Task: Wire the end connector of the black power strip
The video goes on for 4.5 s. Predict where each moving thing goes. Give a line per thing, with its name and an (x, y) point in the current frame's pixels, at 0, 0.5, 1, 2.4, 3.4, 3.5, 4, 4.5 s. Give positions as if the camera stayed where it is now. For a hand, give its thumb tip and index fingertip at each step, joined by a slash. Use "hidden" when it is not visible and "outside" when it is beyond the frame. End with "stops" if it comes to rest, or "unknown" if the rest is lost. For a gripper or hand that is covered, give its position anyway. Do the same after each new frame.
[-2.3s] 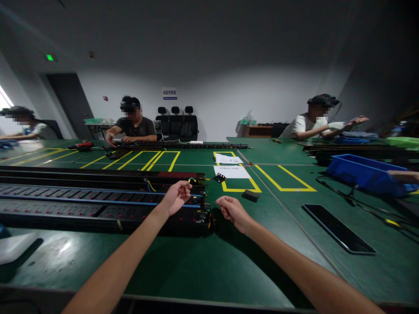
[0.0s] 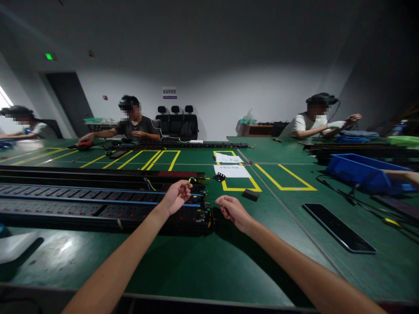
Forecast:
right hand: (216, 202)/(219, 204) (216, 202)/(218, 205) (216, 202)/(218, 205) (215, 204)/(215, 206) (212, 208)/(214, 210) stops

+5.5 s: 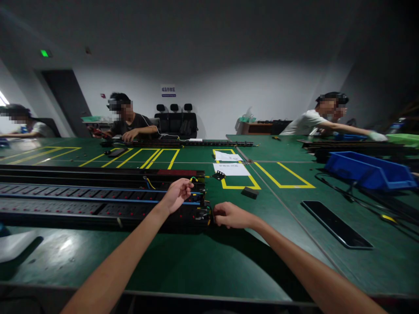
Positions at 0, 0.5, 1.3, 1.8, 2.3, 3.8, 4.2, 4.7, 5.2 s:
short yellow-green wire: (192, 178) (193, 179) (192, 178) (192, 180) (183, 180) (184, 180) (183, 182) (190, 184) (202, 173)
left hand: (189, 181)/(189, 183) (189, 182)/(189, 183) (189, 183)/(188, 183) (190, 183)/(189, 183) (193, 181)/(191, 180) (196, 183)/(196, 183) (197, 183)/(191, 184) (202, 190)/(197, 186) (212, 182)/(208, 178)
right hand: (216, 221)/(215, 222) (214, 220)/(216, 225) (212, 222)/(217, 227) (212, 219)/(218, 226) (212, 220)/(218, 227) (213, 221)/(218, 227) (211, 220)/(217, 226) (217, 205)/(218, 207) (218, 192)/(218, 196)

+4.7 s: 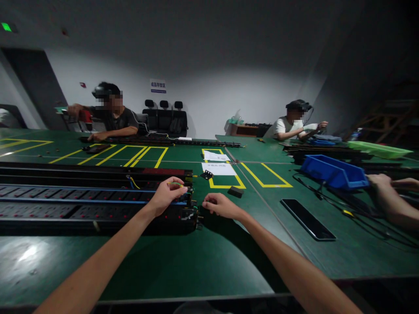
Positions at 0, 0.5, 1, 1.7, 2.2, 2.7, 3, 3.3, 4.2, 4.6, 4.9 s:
short yellow-green wire: (177, 184) (190, 173) (178, 156) (174, 161) (174, 161) (176, 159) (176, 158) (177, 154) (182, 162) stops
left hand: (189, 190)/(184, 186) (199, 182)/(196, 179) (187, 156)/(182, 158) (177, 155)/(176, 158) (177, 154)/(176, 158) (180, 152)/(178, 156) (181, 151)/(179, 155) (185, 153)/(182, 156) (192, 162)/(186, 163) stops
right hand: (203, 205)/(205, 207) (205, 192)/(205, 196) (146, 276)/(145, 241) (159, 293)/(153, 288) (162, 297)/(151, 287) (166, 306)/(154, 289) (164, 302)/(155, 286) (166, 296)/(157, 285) (157, 299)/(152, 285) (155, 298)/(150, 282) (144, 307)/(149, 284)

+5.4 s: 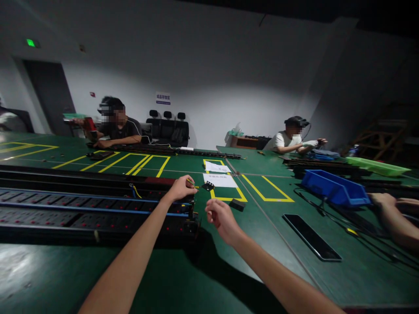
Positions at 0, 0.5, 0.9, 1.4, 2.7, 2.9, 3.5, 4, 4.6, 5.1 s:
short yellow-green wire: (192, 185) (195, 187) (197, 189) (194, 189) (191, 192) stops
left hand: (198, 192)/(194, 185) (197, 193)/(196, 183) (198, 193)/(202, 190) (198, 187)/(198, 187) (192, 194)/(193, 192) (192, 194)/(192, 192) (193, 197)/(193, 195) stops
right hand: (209, 209)/(209, 206) (206, 200)/(205, 198) (204, 203)/(201, 199) stops

